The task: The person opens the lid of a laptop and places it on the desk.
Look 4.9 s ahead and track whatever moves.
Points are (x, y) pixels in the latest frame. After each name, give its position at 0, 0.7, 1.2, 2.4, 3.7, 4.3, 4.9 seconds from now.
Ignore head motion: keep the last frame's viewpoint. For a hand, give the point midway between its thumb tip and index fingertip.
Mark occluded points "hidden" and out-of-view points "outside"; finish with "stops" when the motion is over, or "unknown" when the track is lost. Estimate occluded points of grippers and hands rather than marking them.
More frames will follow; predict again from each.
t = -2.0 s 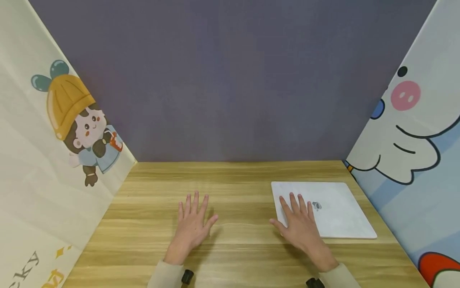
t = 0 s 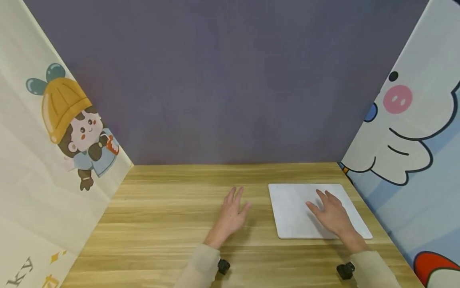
silver laptop: (318, 210) (318, 210) (318, 210) (318, 210) (317, 213) (312, 214) (306, 214)
left hand: (248, 196) (259, 198) (268, 199) (283, 204) (282, 212) (278, 213) (271, 212)
right hand: (317, 199) (331, 197) (340, 196) (344, 202) (347, 210) (345, 213) (337, 214)

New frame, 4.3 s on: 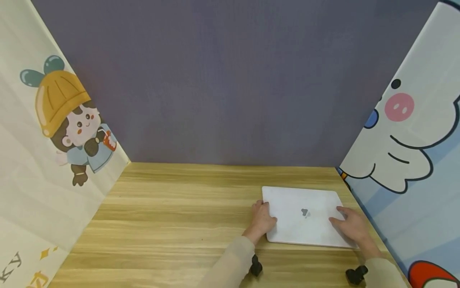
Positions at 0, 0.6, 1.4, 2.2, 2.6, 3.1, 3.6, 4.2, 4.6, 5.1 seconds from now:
silver laptop: (308, 216) (301, 216) (289, 216) (280, 217) (272, 217) (265, 217) (256, 217) (248, 217) (245, 218) (241, 218)
left hand: (274, 214) (267, 213) (256, 213) (246, 215) (239, 215) (231, 215) (223, 214) (214, 213) (210, 214) (208, 213)
right hand: (339, 215) (332, 217) (320, 217) (310, 217) (304, 217) (297, 218) (288, 217) (279, 217) (276, 217) (273, 217)

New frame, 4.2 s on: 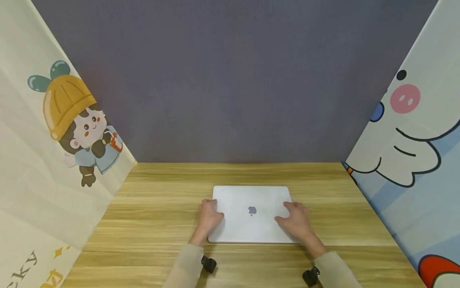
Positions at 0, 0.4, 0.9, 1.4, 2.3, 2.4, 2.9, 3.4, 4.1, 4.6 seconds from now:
left hand: (219, 211) (216, 211) (213, 211) (213, 211) (213, 214) (213, 214) (213, 216) (217, 222) (219, 226) (219, 226)
right hand: (284, 214) (281, 213) (278, 213) (277, 213) (278, 216) (278, 216) (278, 221) (276, 233) (276, 237) (276, 238)

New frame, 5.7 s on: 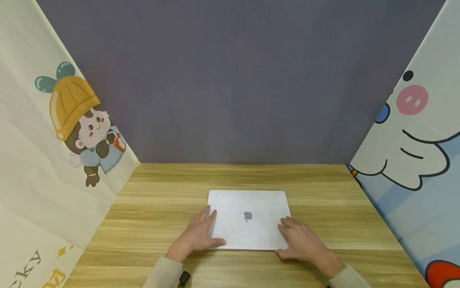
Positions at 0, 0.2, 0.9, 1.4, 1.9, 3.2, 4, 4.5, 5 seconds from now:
right hand: (280, 242) (280, 242) (281, 241) (282, 238) (283, 236) (283, 232) (285, 221) (285, 211) (284, 203)

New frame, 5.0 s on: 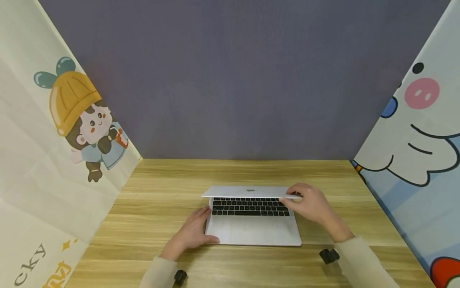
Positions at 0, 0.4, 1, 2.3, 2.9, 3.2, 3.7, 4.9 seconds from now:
silver laptop: (252, 214) (251, 214) (251, 214) (251, 212) (251, 206) (251, 204) (251, 200) (250, 195)
right hand: (286, 199) (286, 194) (285, 193) (286, 183) (287, 171) (286, 165) (283, 157) (280, 144)

